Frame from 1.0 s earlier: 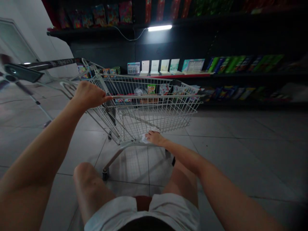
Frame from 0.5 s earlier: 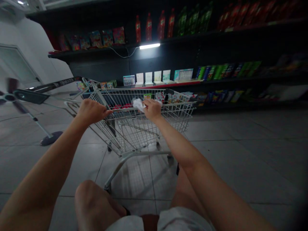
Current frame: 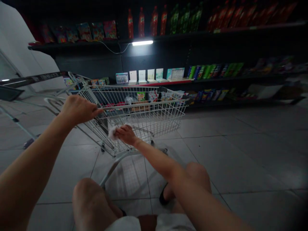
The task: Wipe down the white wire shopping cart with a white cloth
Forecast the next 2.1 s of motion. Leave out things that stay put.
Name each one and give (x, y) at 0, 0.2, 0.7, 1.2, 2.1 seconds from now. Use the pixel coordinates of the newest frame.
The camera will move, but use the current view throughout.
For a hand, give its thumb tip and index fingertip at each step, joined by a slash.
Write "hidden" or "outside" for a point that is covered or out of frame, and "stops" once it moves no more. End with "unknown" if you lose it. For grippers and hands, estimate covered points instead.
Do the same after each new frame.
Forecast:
white cloth: (115, 133) (125, 144) (121, 119) (128, 127) (117, 113)
left hand: (103, 111)/(90, 112) (104, 109)/(90, 111) (104, 109)/(90, 109) (103, 109)/(88, 111) (113, 100)/(109, 103)
right hand: (116, 135)/(112, 134) (128, 149)/(125, 144) (125, 122)/(124, 121) (131, 126)/(130, 126) (122, 120)/(119, 118)

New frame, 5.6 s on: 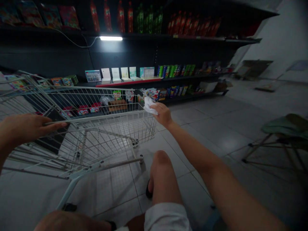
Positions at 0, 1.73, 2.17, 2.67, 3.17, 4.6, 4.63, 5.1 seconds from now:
white cloth: (150, 106) (118, 181) (123, 168) (121, 166) (118, 178) (124, 173) (125, 173) (123, 181)
left hand: (64, 124)/(55, 128) (106, 174)/(96, 163) (104, 172)/(102, 166) (98, 170)/(99, 170) (114, 170)/(118, 170) (119, 190)/(117, 171) (119, 192)/(116, 166) (120, 181)/(123, 180)
right hand: (148, 112)/(144, 110) (135, 163)/(134, 161) (140, 155)/(137, 148) (139, 147)/(138, 148) (121, 171)/(118, 165) (127, 163)/(127, 160) (127, 163)/(127, 159) (130, 183)/(115, 158)

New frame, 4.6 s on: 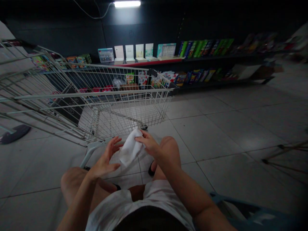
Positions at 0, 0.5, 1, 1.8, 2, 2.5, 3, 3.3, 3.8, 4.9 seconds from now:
white wire shopping cart: (100, 106) (100, 106) (100, 106) (94, 108) (92, 109) (92, 109) (94, 108) (93, 110) (91, 110) (89, 114)
white cloth: (130, 148) (128, 153) (117, 131) (102, 100) (91, 101) (133, 98) (138, 99) (143, 98) (127, 127) (107, 129)
left hand: (124, 161)/(123, 141) (126, 153)/(128, 152) (91, 117)/(86, 109) (77, 88)/(73, 96) (78, 89)/(71, 102) (77, 91)/(68, 104) (68, 89)/(55, 106) (79, 91)/(74, 95) (101, 96)/(91, 106) (103, 95)/(96, 107)
right hand: (133, 140)/(133, 136) (134, 155)/(122, 134) unknown

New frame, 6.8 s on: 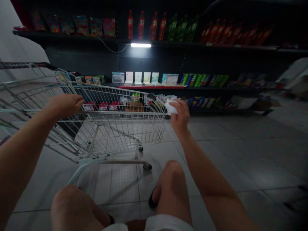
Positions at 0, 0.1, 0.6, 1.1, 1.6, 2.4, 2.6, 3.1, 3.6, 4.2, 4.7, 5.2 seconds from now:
white wire shopping cart: (99, 122) (100, 121) (107, 121) (100, 121) (96, 119) (99, 119) (101, 118) (103, 115) (102, 114) stops
white cloth: (171, 107) (151, 105) (162, 112) (153, 118) (140, 107) (136, 140) (123, 150) (140, 118) (138, 113) (128, 123) (137, 125) (144, 122)
left hand: (84, 102)/(81, 106) (109, 100)/(105, 103) (134, 111)/(122, 117) (116, 112)/(108, 117) (134, 142)/(127, 126) (132, 127)/(124, 134) (129, 128)/(122, 134) (128, 127)/(120, 134) (125, 132)/(118, 135) (123, 133)/(118, 136) (121, 136)/(115, 139) (119, 138)/(114, 141)
right hand: (172, 113)/(166, 106) (155, 109)/(148, 103) (166, 113)/(161, 111) (155, 118)/(147, 119) (140, 110)/(131, 105) (137, 145)/(134, 136) (124, 155)/(121, 146) (139, 123)/(141, 115) (141, 119)/(136, 111) (131, 131)/(125, 122) (136, 131)/(137, 122) (145, 124)/(144, 119)

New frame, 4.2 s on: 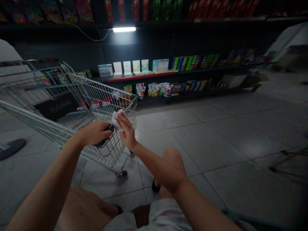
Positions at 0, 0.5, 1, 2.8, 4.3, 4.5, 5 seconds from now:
white wire shopping cart: (83, 116) (84, 117) (83, 118) (85, 119) (60, 122) (56, 125) (60, 127)
white cloth: (117, 120) (129, 120) (137, 115) hidden (106, 130) (102, 131) (117, 105)
left hand: (112, 132)/(107, 136) (110, 136)/(104, 139) (108, 137)/(104, 141) (112, 134)/(107, 137) (100, 149)/(76, 130) (96, 153)/(72, 133) (96, 157)/(84, 153)
right hand: (122, 127)/(114, 119) (128, 126)/(128, 116) (138, 117)/(137, 112) unknown

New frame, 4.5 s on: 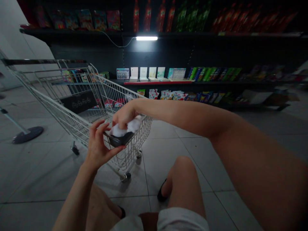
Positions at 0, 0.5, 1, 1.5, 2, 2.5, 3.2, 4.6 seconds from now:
white wire shopping cart: (96, 114) (96, 117) (101, 118) (100, 117) (109, 112) (118, 108) (123, 111) (124, 112)
white cloth: (125, 128) (140, 105) (148, 113) (143, 116) (139, 142) (140, 138) (145, 139) (148, 154)
left hand: (124, 146)/(110, 124) (123, 150)/(113, 144) (104, 156)/(97, 156) (88, 154)/(81, 153) (146, 118)/(140, 125) (146, 119)/(139, 126) (147, 127)/(138, 131) (151, 127)/(140, 132)
right hand: (121, 126)/(117, 125) (140, 102)/(136, 103) (151, 113)/(144, 117) (150, 114)/(142, 116) (145, 144)/(137, 142) (140, 142)/(135, 141) (147, 141)/(142, 135) (150, 156)/(145, 149)

